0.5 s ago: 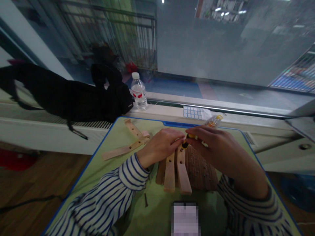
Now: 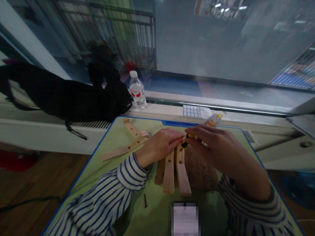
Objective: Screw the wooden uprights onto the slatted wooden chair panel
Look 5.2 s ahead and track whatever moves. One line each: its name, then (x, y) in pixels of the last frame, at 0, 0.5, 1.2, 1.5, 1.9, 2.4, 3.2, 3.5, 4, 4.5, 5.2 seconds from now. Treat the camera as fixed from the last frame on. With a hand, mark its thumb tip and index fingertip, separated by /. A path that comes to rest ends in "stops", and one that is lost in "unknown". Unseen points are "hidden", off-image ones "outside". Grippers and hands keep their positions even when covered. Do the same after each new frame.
left hand: (185, 140)/(185, 144) (185, 140)/(185, 144) (185, 139)/(185, 144) (185, 140)/(187, 141) (181, 139)/(189, 134) (184, 147)/(183, 141) (187, 145)/(184, 143) (188, 146)/(182, 142) (187, 146)/(183, 141) stops

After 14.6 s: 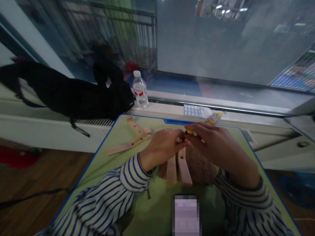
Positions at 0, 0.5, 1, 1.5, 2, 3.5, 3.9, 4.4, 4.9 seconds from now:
left hand: (188, 142)/(183, 140) (188, 142)/(183, 142) (186, 142)/(187, 142) (190, 143)/(184, 140) (188, 143)/(185, 141) (187, 144)/(187, 142) (185, 152)/(192, 133) (185, 147)/(188, 142) (182, 158)/(188, 138)
right hand: (189, 137)/(184, 131) (190, 138)/(181, 128) (189, 137)/(186, 130) (190, 136)/(186, 132) (190, 136)/(185, 131) (190, 137)/(186, 135) (190, 137)/(185, 135) (189, 137)/(186, 137) (193, 140)/(188, 140)

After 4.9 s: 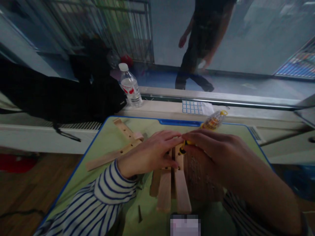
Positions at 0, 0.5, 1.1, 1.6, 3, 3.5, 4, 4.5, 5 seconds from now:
left hand: (179, 169)/(187, 145) (173, 164)/(184, 152) (175, 167)/(189, 144) (180, 175)/(187, 140) (181, 172)/(186, 146) (180, 171)/(187, 143) (180, 170)/(188, 144) (181, 169)/(188, 145) (181, 170)/(185, 148)
right hand: (193, 151)/(185, 151) (191, 150)/(181, 144) (196, 152)/(178, 143) (193, 149)/(174, 149) (187, 150)/(178, 135) (189, 150)/(177, 139) (186, 150)/(185, 142) (186, 153)/(176, 136) (185, 149)/(177, 133)

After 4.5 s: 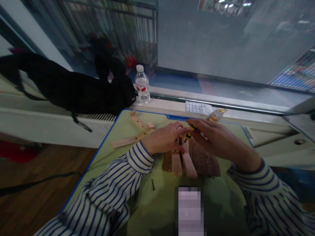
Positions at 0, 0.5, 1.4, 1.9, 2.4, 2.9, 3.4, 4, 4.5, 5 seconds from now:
left hand: (186, 152)/(192, 133) (186, 152)/(190, 136) (186, 152)/(189, 135) (185, 152)/(191, 132) (193, 138)/(191, 132) (192, 138)/(189, 135) (189, 136)/(191, 134) stops
right hand: (193, 135)/(185, 123) (192, 132)/(185, 121) (195, 134)/(190, 123) (192, 135)/(189, 123) (196, 133)/(191, 124) (194, 132)/(190, 129) (192, 131)/(192, 127) (196, 132)/(185, 122) stops

